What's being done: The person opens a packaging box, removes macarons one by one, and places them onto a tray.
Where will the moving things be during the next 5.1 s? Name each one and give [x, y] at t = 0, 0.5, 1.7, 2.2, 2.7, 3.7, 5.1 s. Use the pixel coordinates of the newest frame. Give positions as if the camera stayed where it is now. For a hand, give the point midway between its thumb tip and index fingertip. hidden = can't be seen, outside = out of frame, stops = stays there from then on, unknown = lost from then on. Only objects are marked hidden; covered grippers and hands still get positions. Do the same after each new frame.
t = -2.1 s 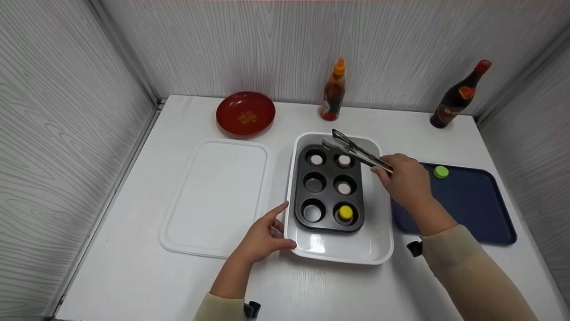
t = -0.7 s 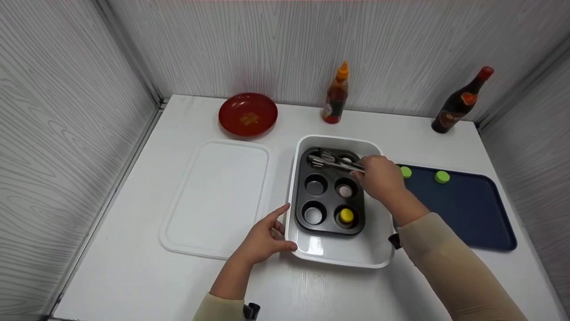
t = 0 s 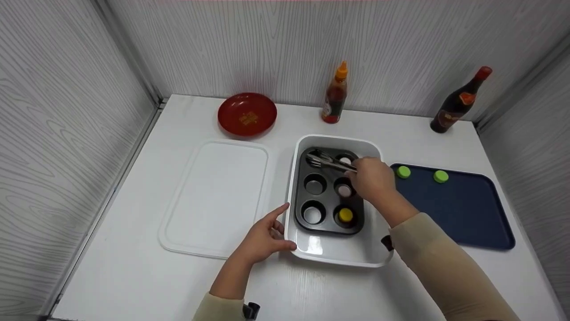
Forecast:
metal tongs: [333, 162] [340, 158] [399, 154] [432, 151] [468, 158] [500, 178] [498, 186]
pink macaron: [316, 160] [320, 155] hidden hidden hidden hidden [481, 184]
right hand: [346, 169] [353, 167] [413, 163] [446, 161] [484, 169] [514, 191] [512, 202]

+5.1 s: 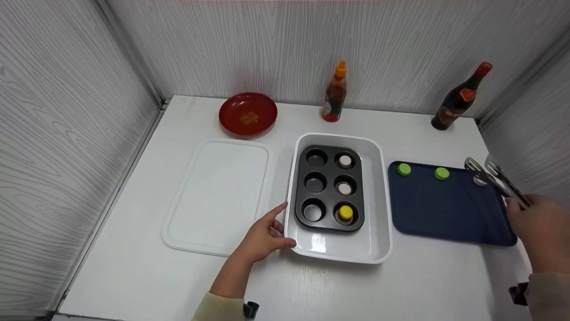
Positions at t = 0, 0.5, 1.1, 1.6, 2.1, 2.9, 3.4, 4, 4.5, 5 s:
metal tongs: [499, 182] [452, 189] [405, 203] [389, 211] [381, 217] [375, 222] [374, 221] [375, 221] [377, 222] [391, 221]
yellow macaron: [346, 212] [346, 212] [346, 212] [346, 212] [346, 212] [346, 212] [345, 212] [345, 212] [346, 210] [355, 204]
right hand: [513, 198] [468, 203] [417, 216] [402, 222] [396, 228] [389, 229] [389, 230] [389, 230] [391, 231] [405, 232]

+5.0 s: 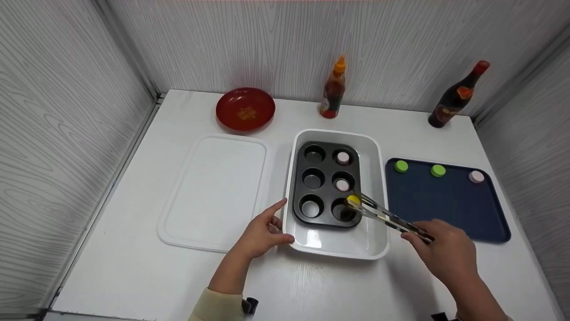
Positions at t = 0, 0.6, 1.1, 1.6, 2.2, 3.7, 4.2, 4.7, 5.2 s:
metal tongs: [389, 218] [430, 214] [441, 225] [443, 234] [439, 234] [403, 186] [380, 190] [371, 192] [365, 190]
yellow macaron: [354, 201] [392, 192] [407, 202] [407, 213] [404, 216] stops
right hand: [402, 228] [445, 231] [459, 240] [458, 248] [455, 248] [420, 201] [394, 199] [385, 198] [377, 198]

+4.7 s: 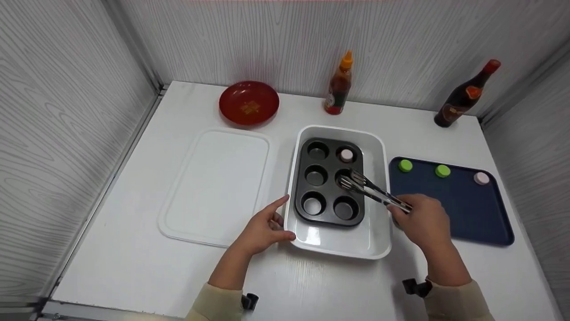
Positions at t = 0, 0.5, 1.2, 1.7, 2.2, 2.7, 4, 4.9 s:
metal tongs: [375, 191] [368, 189] [371, 191] [381, 190] [412, 193] [454, 204] [488, 245] [489, 246]
pink macaron: [346, 183] [345, 181] [348, 179] [356, 173] hidden hidden [456, 222] [448, 226]
right hand: [388, 198] [380, 197] [384, 200] [394, 202] [427, 209] [470, 222] [507, 262] [509, 262]

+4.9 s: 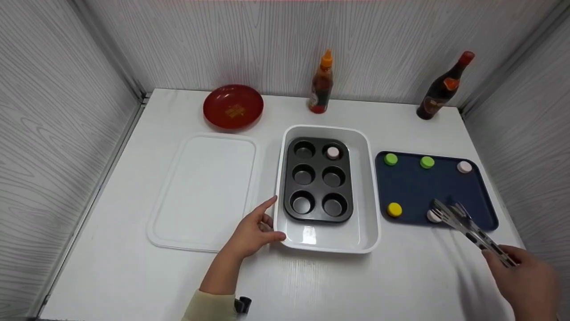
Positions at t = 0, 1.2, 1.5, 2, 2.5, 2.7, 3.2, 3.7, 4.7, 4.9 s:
metal tongs: [474, 232] [422, 192] [399, 179] [375, 172] [356, 162] [355, 161] [351, 159] [348, 159] [353, 159] [358, 159]
right hand: [493, 246] [439, 205] [413, 193] [386, 182] [369, 173] [367, 172] [362, 171] [359, 170] [363, 168] [369, 167]

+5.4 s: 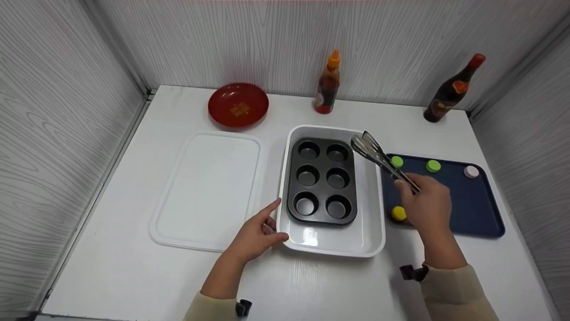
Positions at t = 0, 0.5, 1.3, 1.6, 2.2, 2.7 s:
metal tongs: [385, 161] [420, 176] [475, 208] [492, 221] [512, 244] [516, 254]
right hand: [396, 175] [432, 191] [487, 225] [505, 238] [527, 262] [529, 271]

